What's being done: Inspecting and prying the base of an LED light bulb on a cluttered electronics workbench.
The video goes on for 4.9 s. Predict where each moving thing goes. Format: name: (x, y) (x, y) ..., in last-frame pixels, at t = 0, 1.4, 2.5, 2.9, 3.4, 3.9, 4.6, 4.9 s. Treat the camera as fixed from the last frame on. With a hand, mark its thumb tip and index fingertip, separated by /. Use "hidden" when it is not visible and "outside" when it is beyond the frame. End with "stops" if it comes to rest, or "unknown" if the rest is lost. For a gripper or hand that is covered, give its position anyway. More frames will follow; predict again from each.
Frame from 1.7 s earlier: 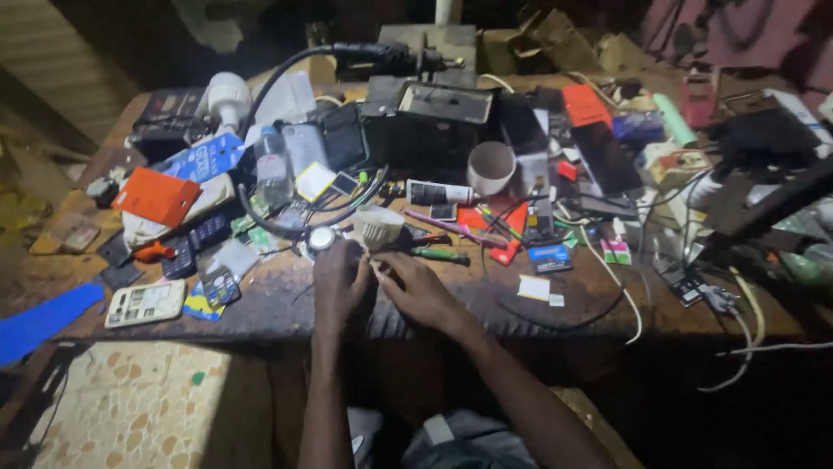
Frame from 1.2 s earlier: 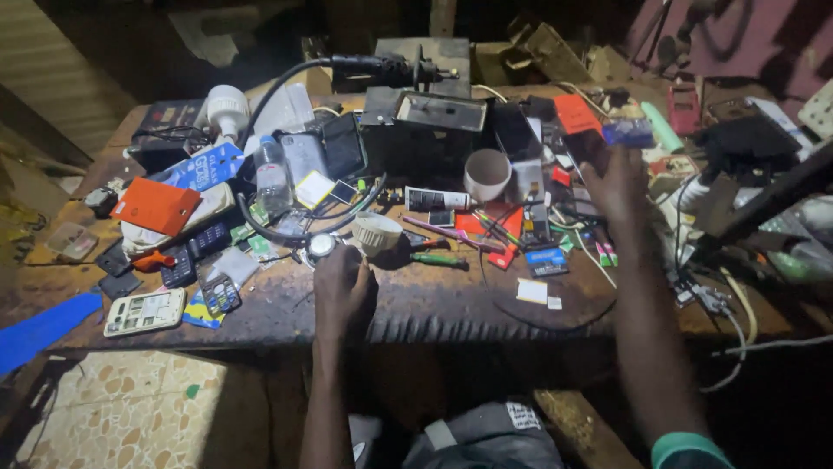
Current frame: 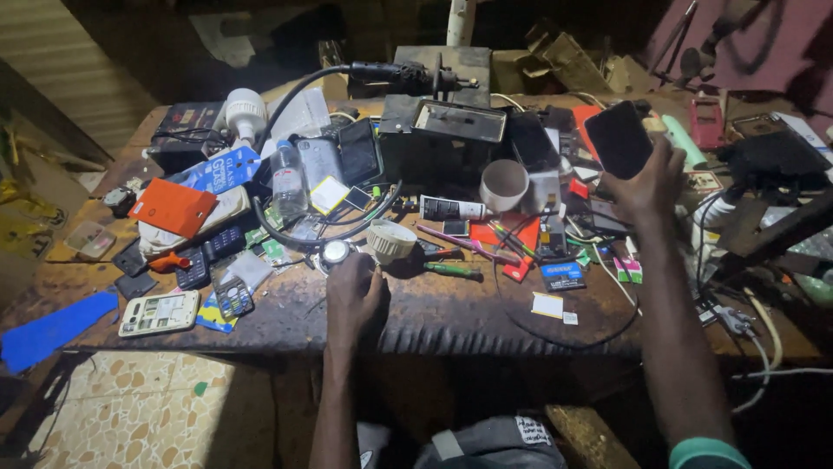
white ribbed LED bulb body: (389, 241) (386, 237) (398, 202) (387, 210) (387, 214) (401, 217) (428, 226) (433, 230)
small round metal bulb base cap: hidden hidden (360, 268) (371, 267) (373, 276) (379, 289) (386, 308) (392, 312)
large black smartphone: (620, 139) (586, 175) stops
left hand: (376, 272)/(371, 267) (376, 272)/(364, 256) (365, 263)/(369, 250) (391, 261)/(383, 247) (393, 267)/(388, 253) (403, 279)/(398, 264) (411, 291)/(411, 285) (402, 291)/(410, 289)
right hand: (606, 174)/(652, 139) (390, 261)/(381, 213) (404, 222)/(407, 193) (397, 228)/(395, 200) (401, 230)/(394, 202) (422, 231)/(408, 198) (447, 246)/(430, 198) (452, 251)/(434, 198)

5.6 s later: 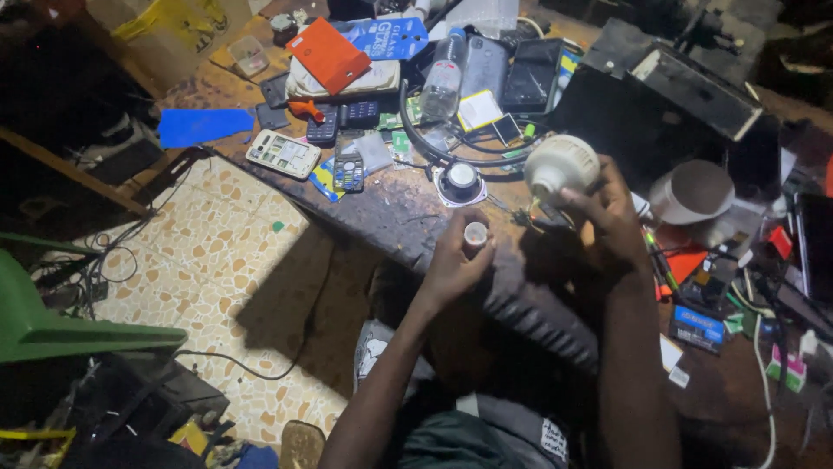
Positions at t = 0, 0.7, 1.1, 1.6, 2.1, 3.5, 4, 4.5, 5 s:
white ribbed LED bulb body: (561, 169) (549, 177) (533, 190) (524, 202) (543, 194) (544, 198) (541, 199) (551, 199) (561, 192)
left hand: (496, 242)/(488, 221) (501, 250)/(497, 225) (489, 238)/(499, 237) (502, 244)/(504, 241) (500, 236)/(504, 252) (505, 233)/(503, 231) (503, 231)/(503, 227) (501, 250)/(494, 214) (495, 244)/(483, 215)
right hand: (557, 188)/(569, 157) (555, 204)/(566, 173) (544, 225)/(558, 182) (533, 212)/(533, 188) (553, 217)/(555, 157) (522, 232)/(566, 156) (516, 237)/(560, 151) (522, 241)/(566, 159) (534, 227)/(583, 155)

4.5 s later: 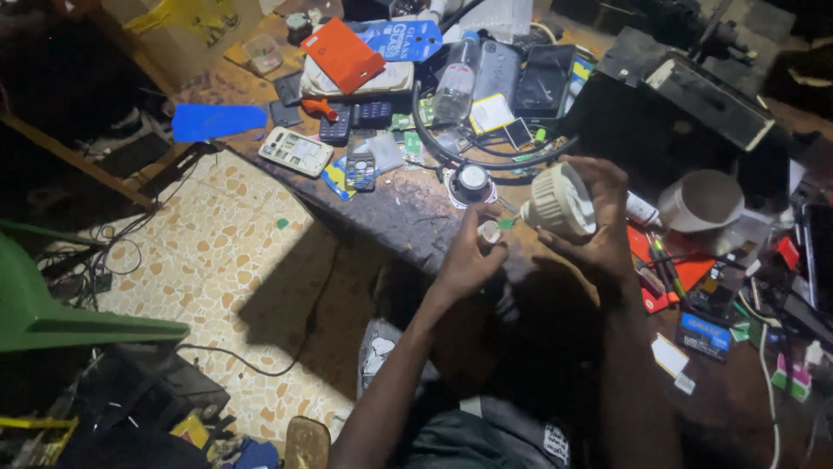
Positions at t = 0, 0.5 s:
right hand: (530, 242)/(576, 162) (542, 229)/(593, 158)

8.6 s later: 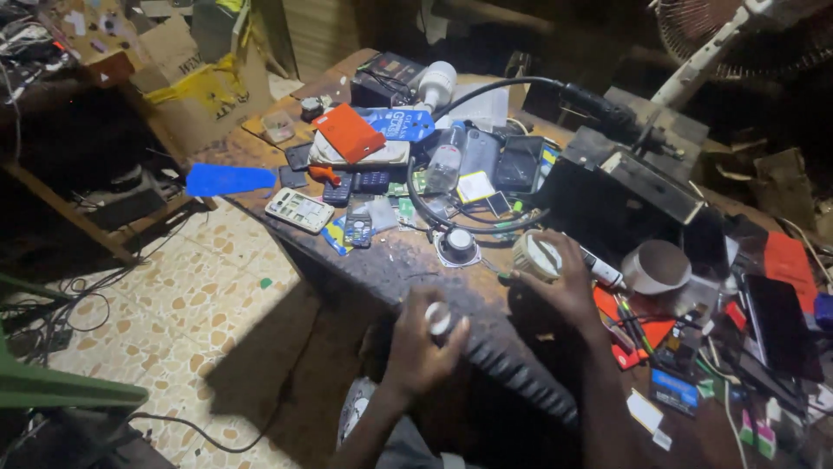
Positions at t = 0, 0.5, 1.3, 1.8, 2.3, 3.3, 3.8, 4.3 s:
white ribbed LED bulb body: (538, 255) (541, 255) (560, 242) (548, 247) (548, 248) (551, 243) (551, 245) (553, 249)
small round metal bulb base cap: (437, 317) (462, 266) (491, 266) (496, 272) (495, 269) (498, 275) (497, 281) (492, 291)
left hand: (464, 324)/(442, 309) (466, 281)/(464, 256) (502, 276)/(496, 262) (510, 280)/(501, 264) (511, 281)/(502, 263) (510, 292)/(509, 265) (501, 291)/(507, 276) (497, 287)/(503, 290)
right hand: (516, 277)/(533, 239) (514, 279)/(537, 239) (539, 254)/(566, 221) (520, 268)/(550, 227) (521, 270)/(550, 229) (547, 257)/(564, 221) (543, 276)/(576, 216) (537, 273)/(570, 222)

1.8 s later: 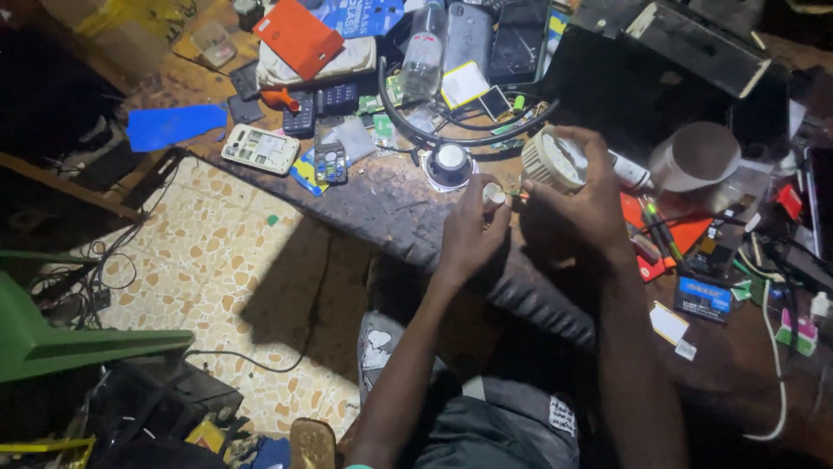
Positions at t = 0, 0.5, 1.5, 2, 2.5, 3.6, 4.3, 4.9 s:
white ribbed LED bulb body: (553, 159) (554, 159) (556, 154) (556, 159) (559, 162) (519, 184) (513, 190) (519, 191)
small round metal bulb base cap: (493, 195) (491, 193) (496, 199) (493, 208) (489, 220) stops
left hand: (510, 204)/(499, 185) (511, 204)/(499, 184) (511, 218)/(508, 186) (498, 221)/(506, 200) (494, 214)/(502, 216) (523, 229)/(500, 147) (523, 228)/(490, 154) (522, 234)/(498, 157)
right hand: (519, 190)/(555, 131) (522, 192)/(556, 135) (552, 174)/(573, 121) (545, 200)/(587, 114) (540, 196)/(581, 122) (498, 221)/(512, 152) outside unknown

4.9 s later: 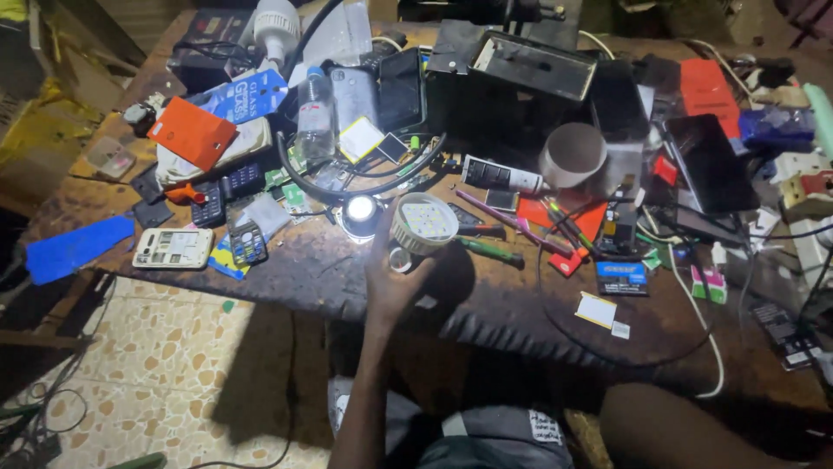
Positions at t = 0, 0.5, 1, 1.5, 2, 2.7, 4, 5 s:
white ribbed LED bulb body: (423, 224) (428, 223) (423, 218) (417, 224) (464, 183) (442, 203) (436, 211) (436, 226)
small round metal bulb base cap: (400, 259) (403, 258) (399, 254) (391, 259) (397, 248) (393, 239) (392, 248) (396, 246)
left hand: (439, 262)/(394, 199) (445, 263)/(398, 198) (441, 258)/(393, 195) (435, 262)/(388, 198) (420, 255)/(382, 207) (400, 251)/(399, 225) (395, 245)/(403, 234) (393, 237)/(413, 241)

